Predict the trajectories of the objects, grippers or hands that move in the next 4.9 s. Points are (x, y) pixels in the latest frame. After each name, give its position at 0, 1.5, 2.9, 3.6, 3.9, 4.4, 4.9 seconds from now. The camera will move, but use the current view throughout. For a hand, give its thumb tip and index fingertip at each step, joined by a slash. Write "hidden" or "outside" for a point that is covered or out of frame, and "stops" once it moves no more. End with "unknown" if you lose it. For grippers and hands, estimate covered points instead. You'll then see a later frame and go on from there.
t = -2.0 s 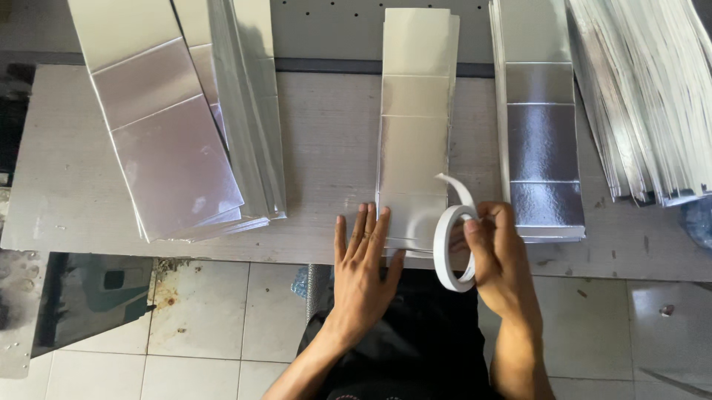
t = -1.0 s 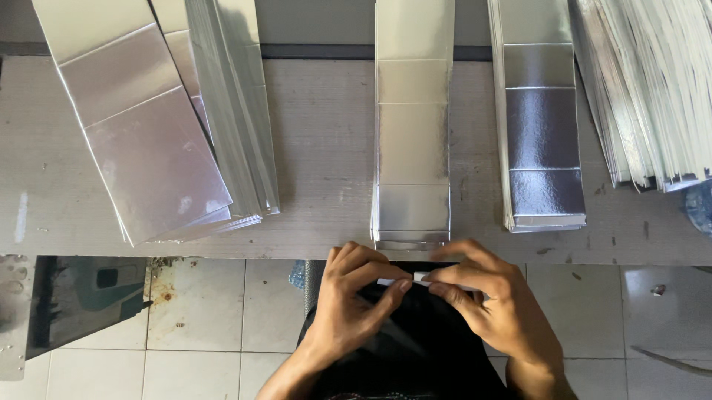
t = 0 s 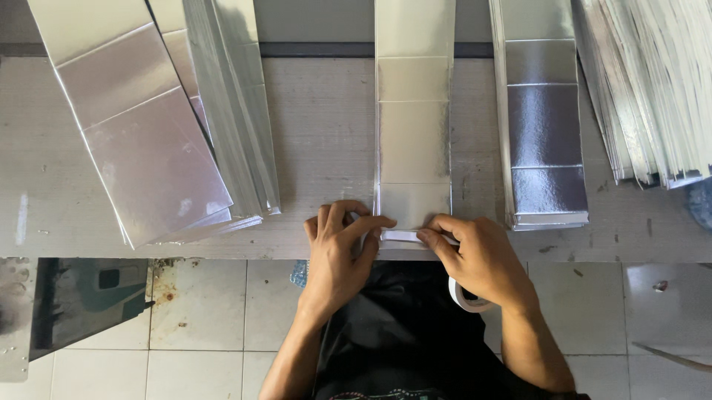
white tape roll: (471, 292) hidden (477, 275) (497, 318) (511, 311) (449, 281) (437, 280)
stack of silver creased cards: (414, 118) (414, 118) (414, 118) (414, 118) (414, 118) (407, 118) (394, 119)
silver creased card: (414, 116) (414, 116) (414, 116) (414, 116) (414, 116) (406, 115) (393, 115)
left hand: (376, 236)/(391, 227) (388, 238)/(393, 225) (398, 231)/(409, 201) (462, 236)/(452, 183) (408, 233)/(391, 178) (402, 250)/(391, 191) (387, 237)/(351, 175)
right hand: (425, 236)/(427, 248) (422, 236)/(438, 242) (450, 232)/(459, 241) (490, 326)/(485, 305) (492, 258)/(502, 251) (436, 239)/(456, 219) (436, 222)/(429, 198)

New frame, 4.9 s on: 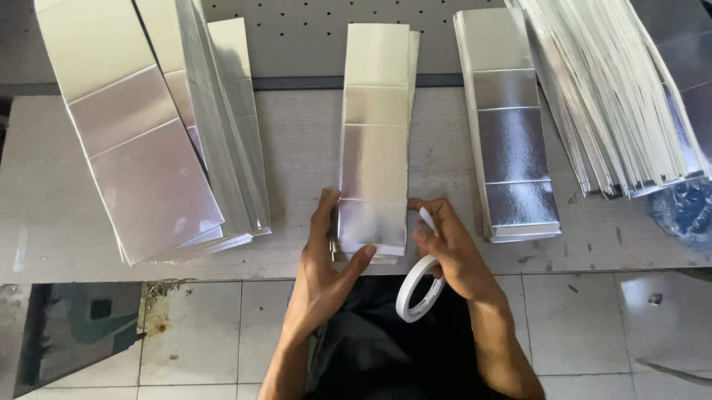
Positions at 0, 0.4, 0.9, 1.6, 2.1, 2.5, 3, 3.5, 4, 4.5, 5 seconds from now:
white tape roll: (421, 289) (410, 291) (479, 318) (466, 327) (397, 293) (364, 297) (360, 297) (384, 292) (408, 287) stops
stack of silver creased cards: (376, 141) (346, 147) stops
silver creased card: (375, 138) (344, 143) (342, 141) (421, 139) stops
left hand: (370, 247)/(335, 192) (359, 266)/(340, 215) (347, 254)/(357, 224) (420, 278)/(446, 249) (313, 259)/(329, 232) (301, 262)/(327, 234) (312, 255)/(325, 234) (318, 254)/(325, 233) (319, 255)/(326, 232) (357, 251)/(328, 236) (332, 248)/(339, 219)
right hand: (415, 233)/(410, 212) (397, 240)/(398, 224) (499, 287)/(482, 226) (480, 324)/(481, 337) (366, 257)/(374, 269) (335, 251)/(341, 257) (332, 252)/(339, 253) (372, 260)/(382, 247) (378, 254)/(398, 260) stops

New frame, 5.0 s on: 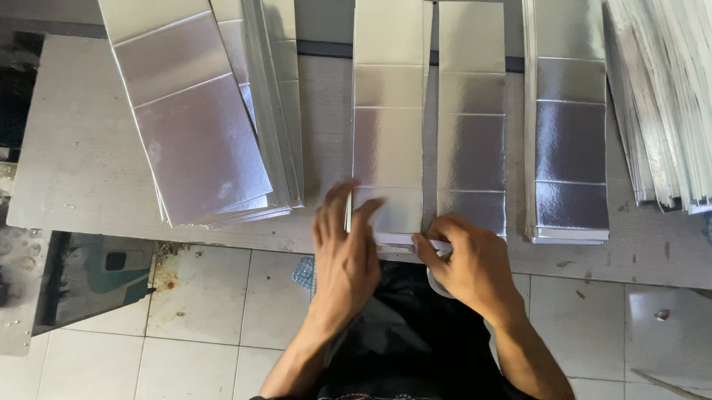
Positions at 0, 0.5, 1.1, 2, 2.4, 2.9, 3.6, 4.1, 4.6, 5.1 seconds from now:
white tape roll: (443, 279) (461, 295) (489, 319) (518, 332) (502, 312) (396, 278) (433, 282) (455, 279) (407, 280) (403, 280)
silver creased card: (388, 120) (388, 120) (386, 121) (488, 119) (475, 126) stops
left hand: (371, 229)/(383, 200) (417, 229)/(416, 187) (405, 243)/(414, 205) (507, 237)/(522, 233) (479, 265)/(496, 245) (337, 228)/(358, 214) (370, 248)/(346, 202) (361, 239)/(360, 208) (348, 234)/(371, 220) (366, 238)/(370, 219)
right hand: (412, 239)/(433, 246) (413, 256)/(428, 266) (487, 313)/(480, 289) (536, 303)/(526, 296) (479, 322)/(483, 266) (373, 239)/(377, 247) (432, 237)/(430, 248) (453, 243)/(453, 253) (377, 234)/(384, 241) (374, 235)/(382, 241)

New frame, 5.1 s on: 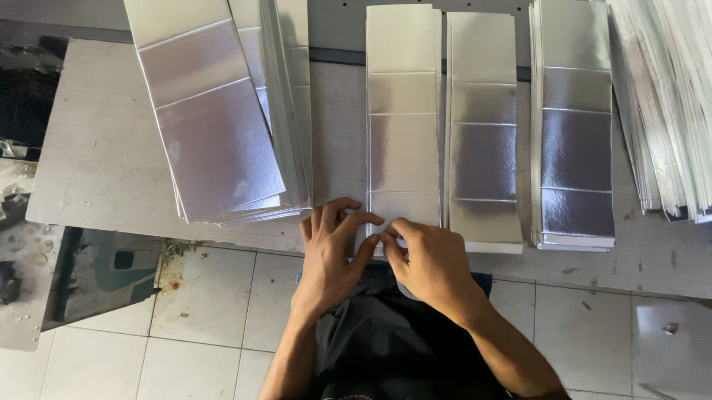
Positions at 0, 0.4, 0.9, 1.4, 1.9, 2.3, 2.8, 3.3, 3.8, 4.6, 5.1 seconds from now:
white tape roll: (412, 282) (436, 280) (467, 278) (467, 280) (467, 282) (471, 283) (515, 322) (558, 320) (532, 332) (412, 284) (412, 285)
silver creased card: (403, 127) (403, 127) (403, 127) (403, 127) (403, 127) (403, 127) (403, 127) (410, 124) (487, 136) stops
left hand: (376, 241)/(380, 221) (378, 240)/(380, 222) (379, 239)/(381, 221) (398, 240)/(386, 224) (377, 237)/(392, 224) (438, 232)/(449, 193) (443, 226)/(448, 184) (425, 243)/(434, 216) (515, 263)/(525, 239) (361, 236)/(383, 220) (367, 236)/(382, 218)
right hand: (383, 238)/(391, 243) (412, 244)/(424, 243) (436, 243)/(467, 251) (435, 243)/(464, 252) (436, 242)/(463, 252) (451, 229)/(455, 254) (499, 323)/(520, 342) (624, 327)/(595, 236) (540, 312)/(546, 327) (382, 238)/(389, 242) (380, 240)/(388, 244)

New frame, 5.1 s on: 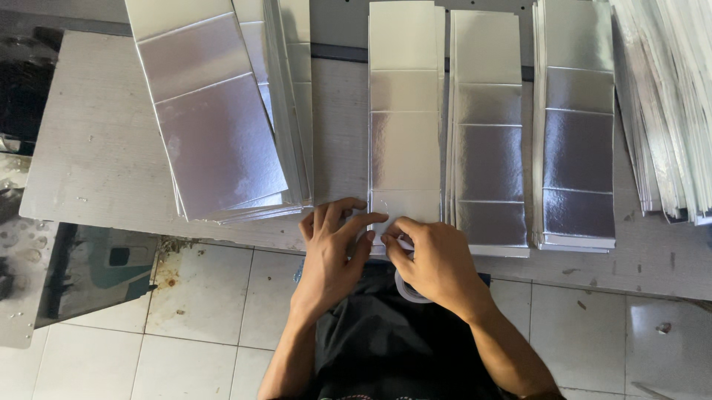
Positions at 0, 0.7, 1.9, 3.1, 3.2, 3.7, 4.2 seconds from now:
white tape roll: (414, 284) (471, 274) (467, 279) (513, 311) (523, 311) (543, 322) (459, 289)
silver creased card: (404, 124) (404, 124) (404, 124) (405, 120) (406, 122) (488, 134) (496, 136)
left hand: (370, 235)/(385, 217) (379, 238)/(387, 217) (386, 231)/(392, 223) (433, 245)/(449, 209) (435, 247)/(444, 221) (514, 263)/(538, 242) (379, 234)/(401, 223)
right hand: (382, 238)/(390, 243) (448, 251)/(460, 250) (438, 242)/(465, 250) (532, 317)/(504, 283) (546, 320)/(513, 279) (611, 323)/(531, 281) (446, 264)/(450, 273)

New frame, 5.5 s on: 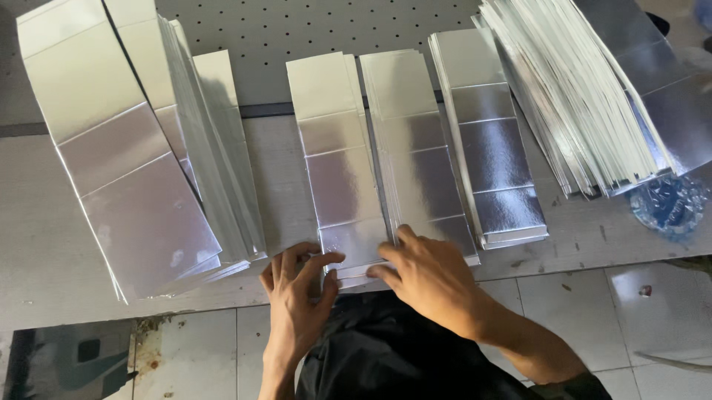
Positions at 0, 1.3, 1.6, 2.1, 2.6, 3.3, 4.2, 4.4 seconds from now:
white tape roll: hidden (435, 290) hidden hidden hidden hidden (496, 323) (514, 323)
left hand: (333, 276)/(342, 259) (333, 276)/(342, 257) (333, 277)/(341, 259) (349, 267)/(341, 256) (334, 270)/(347, 259) (390, 256)/(387, 216) (382, 268)/(380, 230) (373, 269)/(380, 244)
right hand: (370, 273)/(382, 252) (390, 266)/(409, 260) (387, 265)/(411, 264) (386, 263)/(413, 267) (387, 262)/(414, 265) (403, 262)/(415, 271) (516, 321)/(486, 297) (536, 332)/(507, 285)

